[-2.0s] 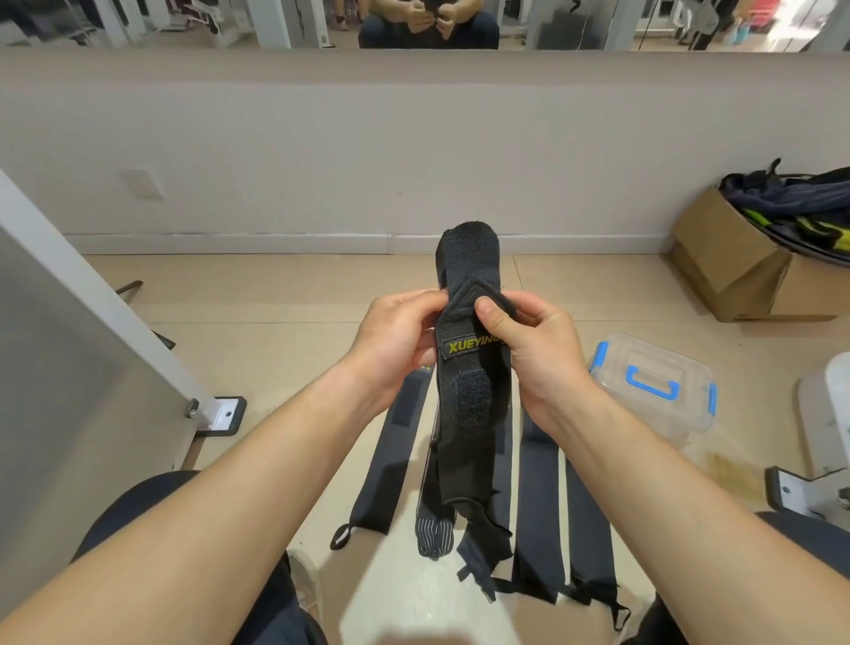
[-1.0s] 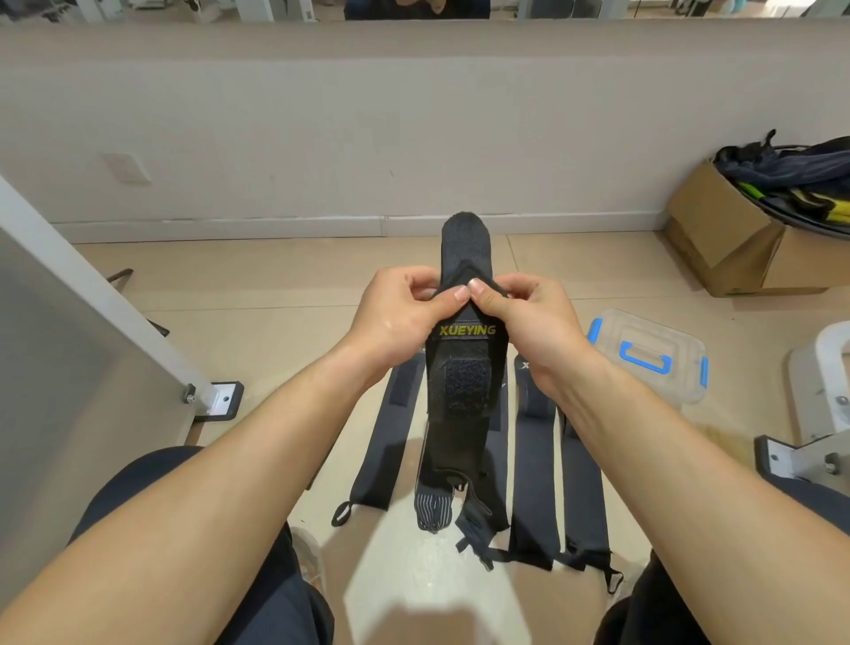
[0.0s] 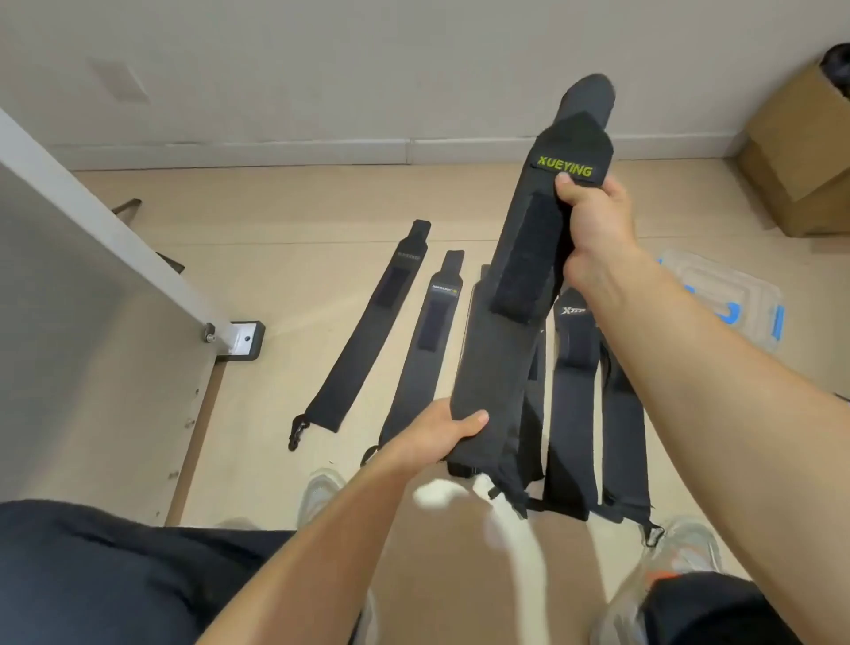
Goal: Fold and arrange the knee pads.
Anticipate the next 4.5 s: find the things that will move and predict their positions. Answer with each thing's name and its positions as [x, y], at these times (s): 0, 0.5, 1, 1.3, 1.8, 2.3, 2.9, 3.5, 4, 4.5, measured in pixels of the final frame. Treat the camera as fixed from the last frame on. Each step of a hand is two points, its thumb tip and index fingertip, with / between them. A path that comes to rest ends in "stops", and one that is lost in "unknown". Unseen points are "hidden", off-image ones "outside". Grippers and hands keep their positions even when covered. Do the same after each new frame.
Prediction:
black XUEYING wraps with yellow logo: [518, 293] [478, 331] [447, 346] [443, 340] [443, 336] [437, 338] [442, 345] [436, 360] stops
black MANUEKLEAR wrap with white label: [424, 356] [424, 356] [424, 356] [424, 356] [409, 363] [376, 356] [381, 345] stops
black wrap with gray lettering: [367, 339] [367, 339] [367, 339] [367, 339] [367, 339] [367, 339] [367, 339] [367, 339] [360, 326] [372, 317]
left hand: [490, 412]/[487, 416] [446, 431]/[435, 447] [407, 375]/[412, 359] [414, 388]/[410, 364] [403, 370]/[393, 378] [427, 358]/[407, 349] [422, 389]/[411, 380] [413, 385]/[406, 376] [362, 343]/[354, 335] [381, 308]/[358, 299]
right hand: [551, 183]/[555, 172] [497, 257]/[495, 242] [459, 284]/[458, 277] [454, 282]/[454, 274] [454, 281]/[452, 271] [450, 280]/[449, 270] [463, 284]/[467, 270] [435, 342]/[432, 329] [405, 345]/[403, 326] [406, 321]/[409, 301]

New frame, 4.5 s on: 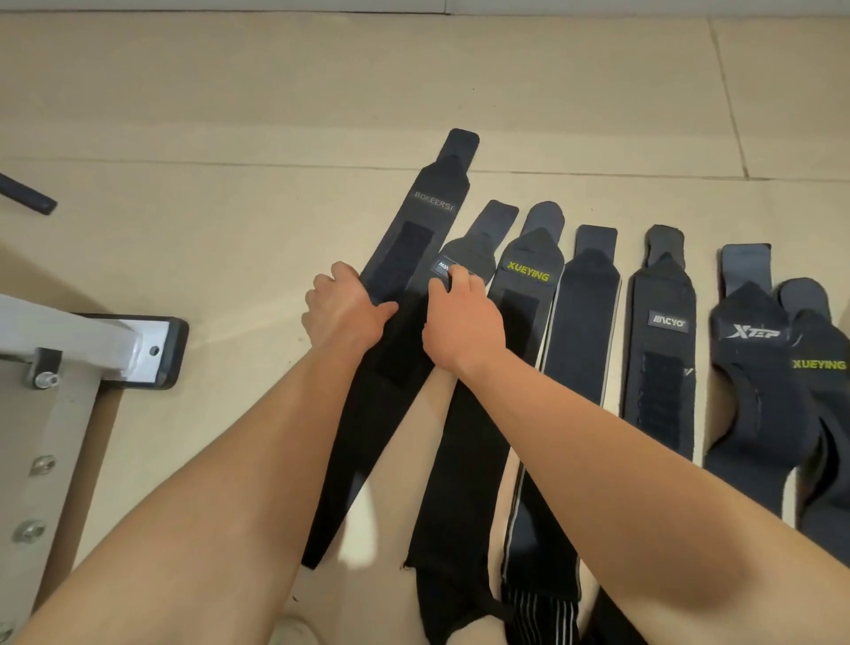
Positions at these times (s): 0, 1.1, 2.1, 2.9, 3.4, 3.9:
black wrap with gray lettering: [377, 299] [364, 353] hidden hidden hidden hidden
left hand: [390, 301]/[350, 282] [404, 260]/[384, 257] unknown
right hand: [434, 329]/[440, 291] [444, 263]/[457, 237] unknown

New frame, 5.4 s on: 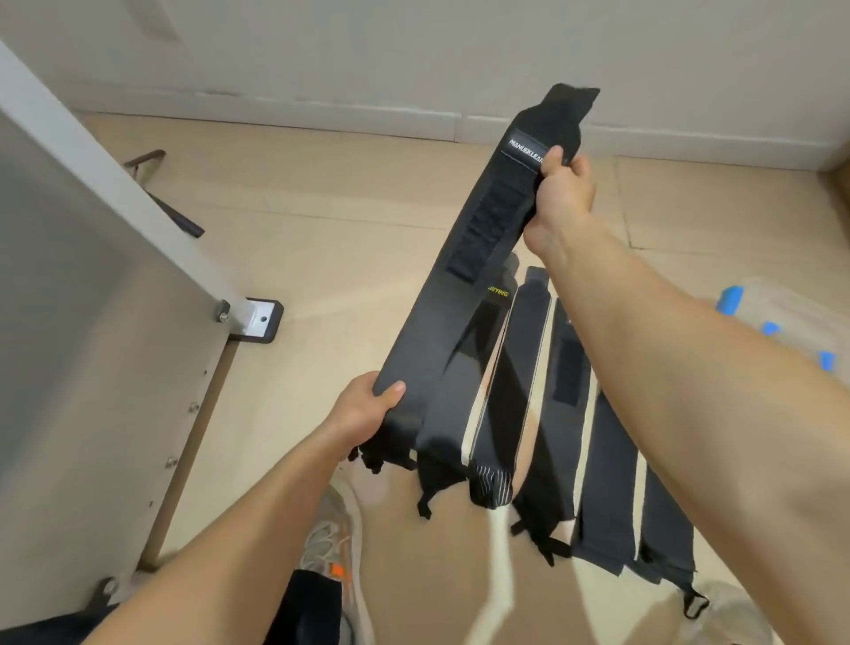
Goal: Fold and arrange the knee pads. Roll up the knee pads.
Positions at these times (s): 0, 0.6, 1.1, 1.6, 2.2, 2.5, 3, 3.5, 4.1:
black MANUEKLEAR wrap with white label: [458, 286] [423, 326] [426, 331] [422, 334] [422, 296] [490, 228] [745, 321] [723, 327] [738, 363]
left hand: [403, 378]/[404, 383] [395, 377]/[395, 378] [384, 416]/[376, 412] [392, 406]/[390, 420] [384, 239]/[388, 266] [445, 87]/outside outside/[763, 51] outside/[786, 113] [800, 133]/[719, 175]
right hand: [544, 155]/[536, 162] [450, 261]/[463, 252] [409, 400]/[407, 376] [418, 440]/[403, 400] [460, 282]/[434, 265] [546, 61]/outside outside/[765, 209] outside outside

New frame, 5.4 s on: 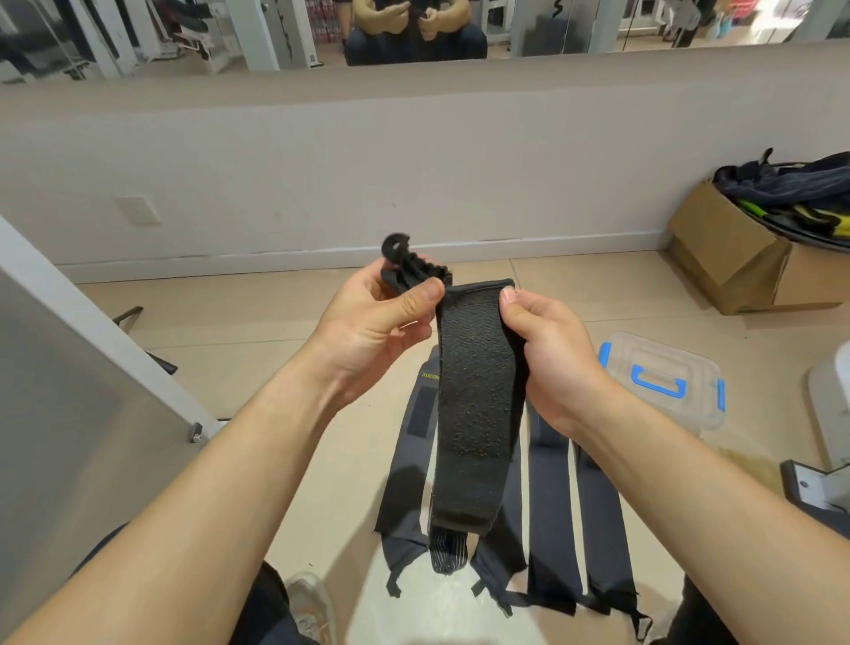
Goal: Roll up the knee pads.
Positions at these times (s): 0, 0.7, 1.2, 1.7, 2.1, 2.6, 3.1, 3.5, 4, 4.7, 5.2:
black MANUEKLEAR wrap with white label: [477, 399] [491, 395] [471, 399] [474, 401] [469, 410] [473, 403] [469, 415] [470, 420] [455, 408] [486, 419] [456, 413]
left hand: [449, 284]/[433, 272] [456, 300]/[446, 284] [436, 301]/[442, 290] [451, 309]/[464, 273] [466, 313]/[471, 294] [450, 308]/[450, 305] [465, 332]/[460, 317] [455, 308]/[474, 319] [454, 335]/[454, 313] [457, 308]/[470, 330] [454, 341]/[457, 320]
right hand: [499, 291]/[466, 310] [487, 289]/[479, 298] [482, 299]/[480, 300] [479, 302]/[465, 305] [480, 298]/[464, 302] [470, 315]/[472, 300] [474, 335]/[467, 309] [468, 338]/[475, 317] [465, 328]/[454, 323] [474, 338]/[469, 318] [483, 306]/[466, 332]

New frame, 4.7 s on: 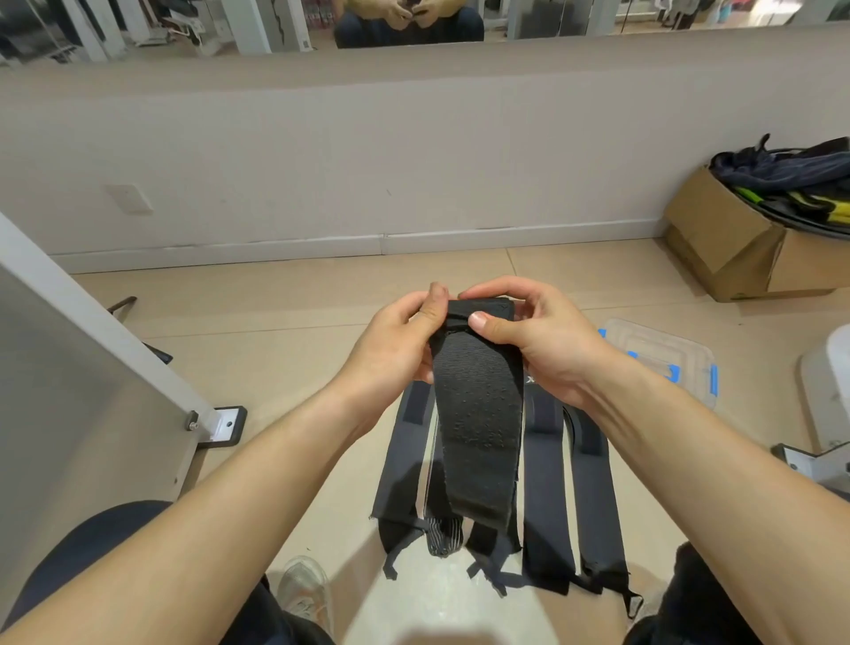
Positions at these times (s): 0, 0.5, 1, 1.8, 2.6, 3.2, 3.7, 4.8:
black MANUEKLEAR wrap with white label: [478, 399] [449, 393] [482, 389] [464, 386] [464, 385] [456, 384] [466, 373] [460, 382]
left hand: [450, 288]/[463, 312] [447, 323]/[450, 301] [457, 323]/[459, 290] [455, 311]/[448, 292] [457, 303]/[436, 298] [445, 295]/[438, 300] [462, 316]/[449, 297] [464, 318]/[448, 309]
right hand: [466, 319]/[461, 299] [475, 287]/[459, 313] [480, 290]/[467, 290] [480, 279]/[459, 299] [476, 281]/[462, 308] [458, 304]/[465, 291] [472, 297]/[471, 296] [475, 291]/[470, 301]

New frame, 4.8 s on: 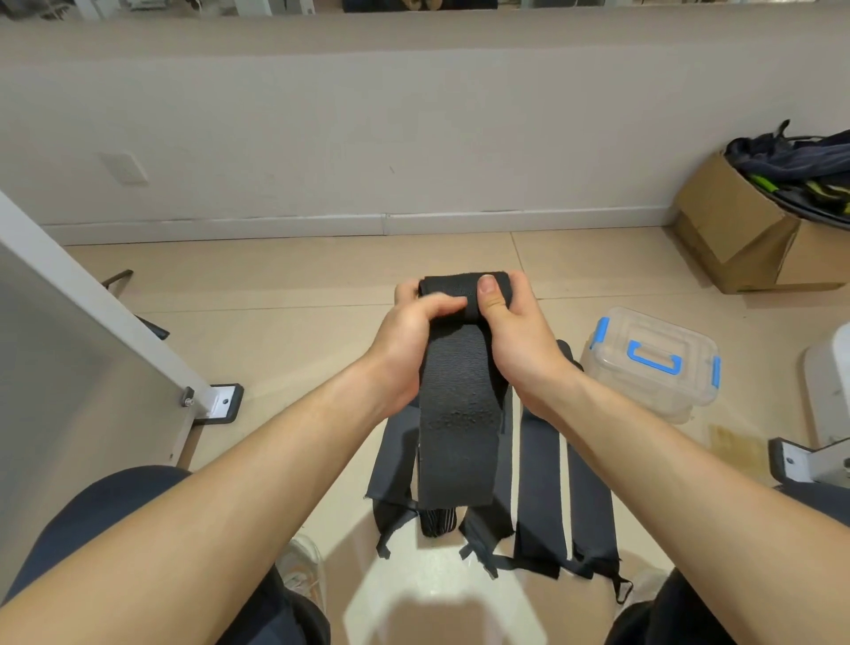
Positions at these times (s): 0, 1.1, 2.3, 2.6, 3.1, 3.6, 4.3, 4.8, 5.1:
black MANUEKLEAR wrap with white label: [460, 366] [453, 362] [451, 364] [458, 354] [472, 360] [428, 317] [403, 312] [449, 350] [456, 348]
left hand: [466, 300]/[450, 290] [458, 283]/[436, 279] [458, 262]/[463, 283] [458, 283]/[442, 271] [463, 285]/[467, 283] [394, 244]/[412, 259] [376, 230]/[362, 243] [452, 276]/[436, 277] [466, 293]/[443, 285]
right hand: [479, 271]/[472, 282] [474, 283]/[463, 283] [460, 286]/[474, 270] [472, 272]/[471, 282] [473, 287]/[473, 289] [471, 294]/[461, 330] [454, 385]/[475, 375] [462, 299]/[452, 293] [483, 268]/[448, 298]

